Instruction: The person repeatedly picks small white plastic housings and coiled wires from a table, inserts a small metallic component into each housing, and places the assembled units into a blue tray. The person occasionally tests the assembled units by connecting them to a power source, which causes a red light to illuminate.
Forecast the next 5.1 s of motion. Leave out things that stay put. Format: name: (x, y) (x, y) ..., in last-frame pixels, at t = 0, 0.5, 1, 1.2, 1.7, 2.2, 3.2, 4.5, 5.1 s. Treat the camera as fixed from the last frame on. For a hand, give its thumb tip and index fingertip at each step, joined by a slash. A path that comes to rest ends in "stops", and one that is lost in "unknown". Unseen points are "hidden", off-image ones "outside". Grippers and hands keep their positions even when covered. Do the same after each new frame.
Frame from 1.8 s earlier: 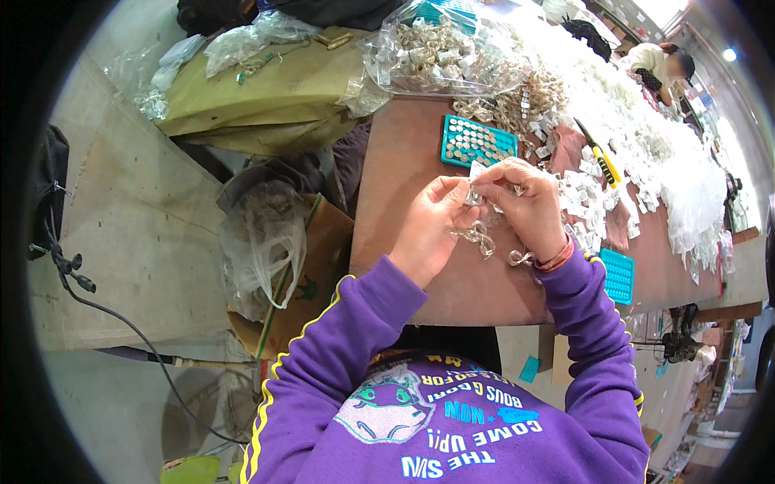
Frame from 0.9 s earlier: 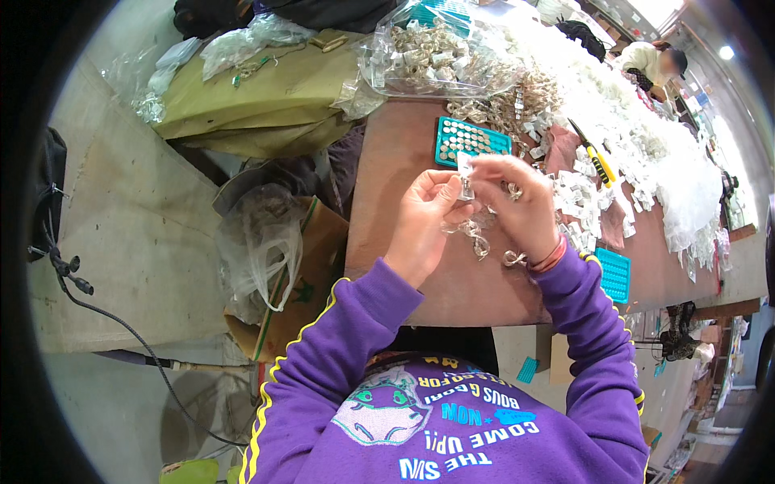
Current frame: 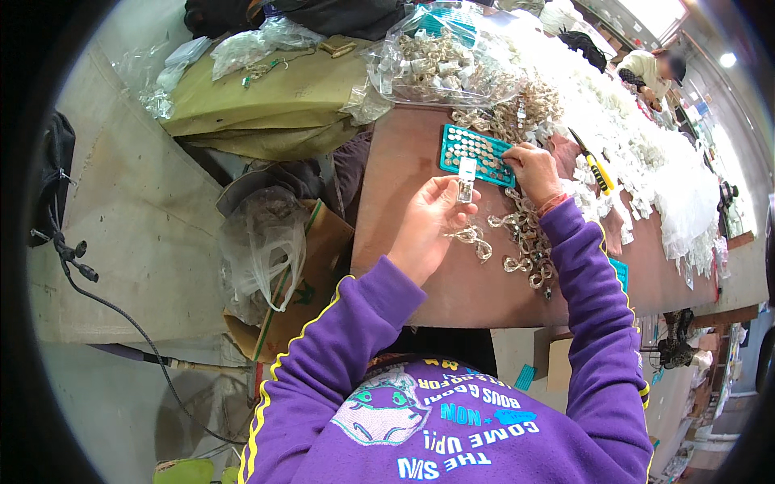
white battery housing with coiled light wire: (466, 183) (474, 184) (471, 186) (475, 188) (469, 184) (502, 205) (486, 235) (487, 230) (457, 207)
silver button cell battery: hidden (505, 162) (478, 187) (477, 190) hidden hidden hidden hidden hidden
left hand: (453, 182)/(459, 183) (459, 183)/(465, 182) (461, 187)/(463, 186) (466, 189)/(466, 188) (456, 185)/(459, 184) (482, 200)/(493, 197) (468, 213)/(485, 213) (468, 221)/(477, 214) (448, 206)/(449, 195)
right hand: (506, 159)/(503, 156) (506, 162)/(510, 157) (482, 191)/(488, 183) (485, 195)/(489, 188) (478, 202)/(476, 185) (503, 198)/(500, 186) (491, 244)/(494, 222) (492, 240)/(491, 216) (494, 208)/(493, 204)

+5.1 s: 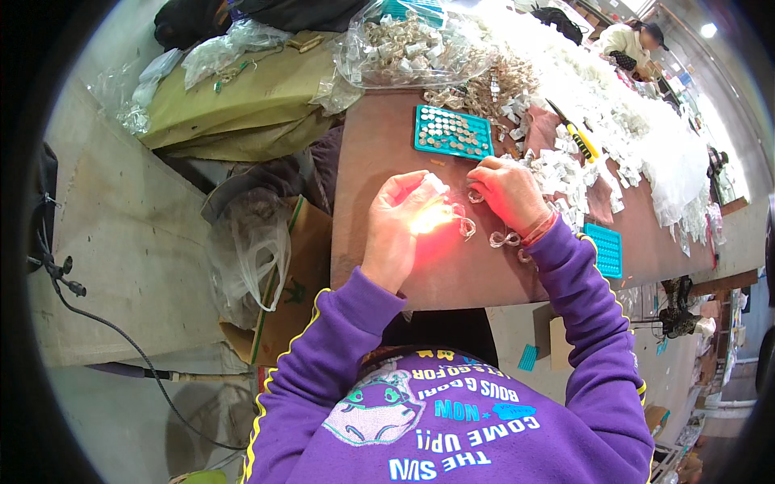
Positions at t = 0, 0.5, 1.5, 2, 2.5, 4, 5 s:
white battery housing with coiled light wire: (435, 185) (435, 187) (429, 186) (429, 186) (432, 189) (451, 200) (448, 203)
left hand: (425, 186)/(426, 175) (425, 189)/(425, 177) (412, 181)/(420, 176) (411, 180)/(419, 177) (415, 184)/(426, 178) (437, 190)/(450, 186) (437, 195)/(448, 193)
right hand: (475, 185)/(474, 181) (480, 174)/(476, 170) (455, 188)/(451, 189) (455, 197)/(452, 188) (463, 193)/(461, 185) (469, 196)/(466, 182) (462, 202)/(464, 196)

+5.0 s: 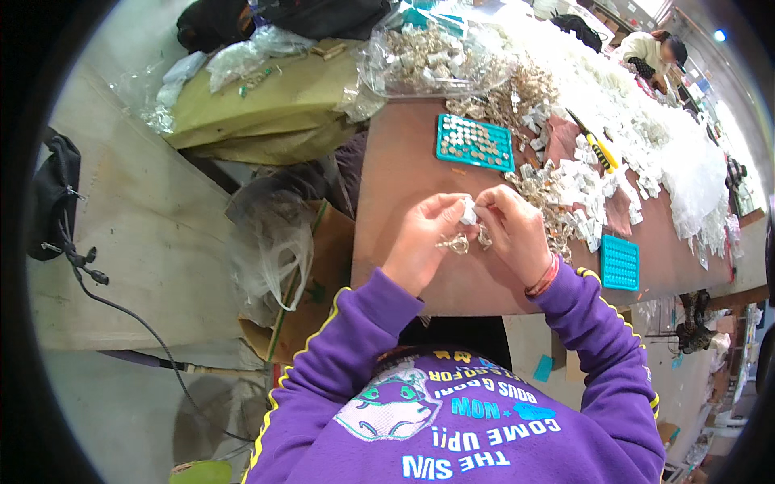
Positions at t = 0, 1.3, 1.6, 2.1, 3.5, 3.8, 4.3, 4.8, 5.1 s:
white hinged plastic housing: hidden hidden hidden (566, 165) (443, 210) (445, 212) (458, 194) (478, 194) (489, 203)
coiled light wire with small circuit board: hidden hidden hidden hidden (475, 216) (481, 222) (495, 200) (485, 225) (489, 257)
left hand: (457, 203)/(468, 201) (453, 203)/(452, 201) (477, 224)/(477, 224) (473, 228)/(474, 224) (441, 206)/(437, 196) (441, 210)/(439, 203) (456, 198)/(450, 189) (476, 204)/(470, 192) (484, 221)/(480, 207)
right hand: (481, 211)/(483, 205) (574, 239)/(574, 232) (567, 178)/(555, 154) (561, 175)/(556, 157) (483, 224)/(484, 212) (485, 206)/(492, 199) (511, 180)/(511, 174) (492, 208)/(486, 204) (497, 227)/(496, 223)

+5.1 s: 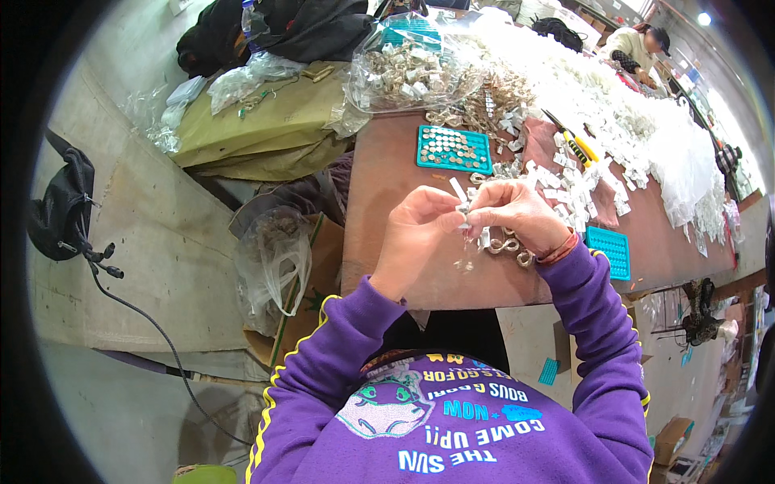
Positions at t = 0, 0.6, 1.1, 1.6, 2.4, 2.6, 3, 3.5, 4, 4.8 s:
white hinged plastic housing: (463, 201) (451, 202) (449, 203) (447, 181) (435, 175) (437, 175) (441, 173) (445, 170) (449, 169) (443, 174)
coiled light wire with small circuit board: (466, 250) (475, 249) (484, 233) (462, 217) (449, 212) stops
silver button cell battery: hidden hidden hidden hidden hidden hidden (476, 148) (473, 145) (451, 172) hidden
left hand: (459, 218)/(455, 205) (450, 212)/(440, 207) (450, 216)/(440, 208) (436, 180)/(437, 181) (426, 173)/(430, 176) (427, 172)/(432, 176) (430, 172)/(435, 173) (436, 171)/(440, 170) (444, 176)/(443, 173) (434, 173)/(440, 174)
right hand: (471, 222)/(472, 219) (462, 237)/(470, 227) (472, 229)/(471, 224) (487, 188)/(484, 180) (491, 153)/(490, 147) (488, 143)/(488, 142) (477, 146)/(475, 143) (475, 150)/(474, 146) (461, 179)/(459, 172) (461, 178)/(448, 163)

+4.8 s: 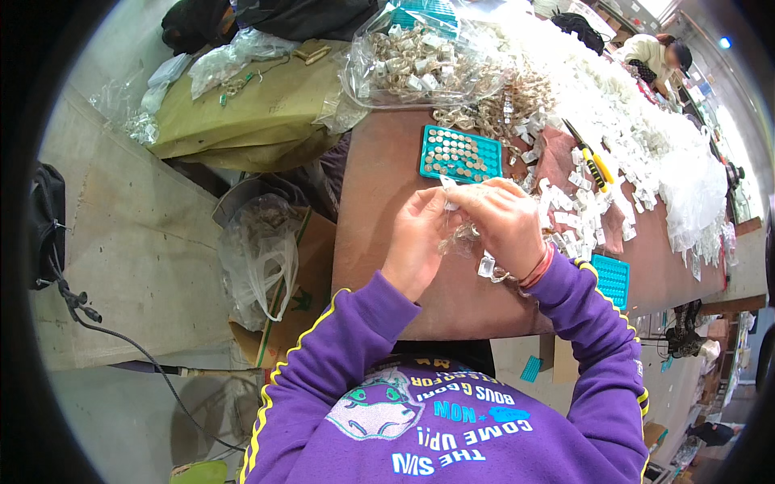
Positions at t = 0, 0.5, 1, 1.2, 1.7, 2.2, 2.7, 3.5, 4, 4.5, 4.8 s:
white hinged plastic housing: (451, 194) (445, 187) (460, 193) (463, 195) (462, 192) (461, 194) (476, 197) (468, 231) (474, 234) (455, 220) (430, 209)
coiled light wire with small circuit board: (459, 237) (450, 234) (462, 238) (461, 242) (462, 243) (460, 243) (464, 247) (452, 273) (452, 279) (465, 260) (431, 246)
silver button cell battery: hidden (480, 177) (464, 192) (462, 198) (462, 196) (460, 198) hidden hidden hidden hidden hidden
left hand: (439, 189)/(446, 190) (433, 186)/(439, 184) (451, 195)/(451, 191) (453, 198)/(454, 194) (451, 194)/(454, 189) (451, 196)/(452, 191) (458, 200)/(467, 194) (448, 223)/(471, 212) (464, 241)/(473, 227) (441, 221)/(449, 206) (432, 215)/(426, 200)
right hand: (471, 202)/(458, 185) (488, 179)/(492, 176) (476, 191)/(478, 184) (470, 196)/(475, 189) (470, 196)/(476, 188) (465, 199)/(471, 193) (489, 189)/(482, 176) (472, 242)/(470, 217) (476, 246)/(476, 228) (488, 222)/(488, 192) (485, 206)/(482, 206)

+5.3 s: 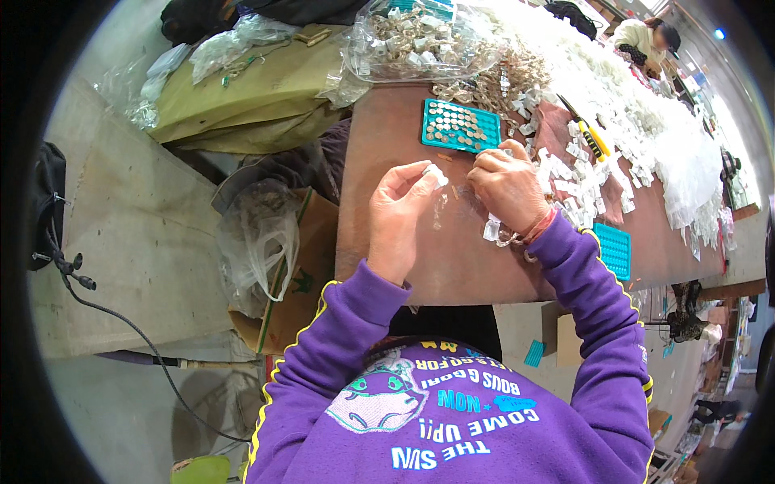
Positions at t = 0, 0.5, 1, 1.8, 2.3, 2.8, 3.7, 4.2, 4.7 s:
white hinged plastic housing: (436, 177) (437, 178) (441, 181) (403, 166) (434, 180) (450, 188) (459, 197) (456, 199) (467, 212)
coiled light wire with small circuit board: (440, 209) (432, 216) (444, 213) (413, 202) (432, 217) (444, 220) (450, 224) (451, 233) (452, 242)
left hand: (429, 176)/(427, 163) (416, 176)/(430, 165) (421, 176)/(432, 166) (384, 164)/(394, 157) (414, 173)/(432, 169) (429, 178)/(444, 173) (451, 190)/(460, 184) (442, 187)/(453, 182) (458, 213)/(463, 203)
right hand: (478, 182)/(476, 183) (466, 193)/(464, 191) (473, 181)/(475, 179) (452, 234)/(453, 228) (469, 201)/(462, 187) (475, 185)/(475, 179) (474, 198)/(476, 193) (472, 201)/(474, 194) (491, 200)/(495, 184)

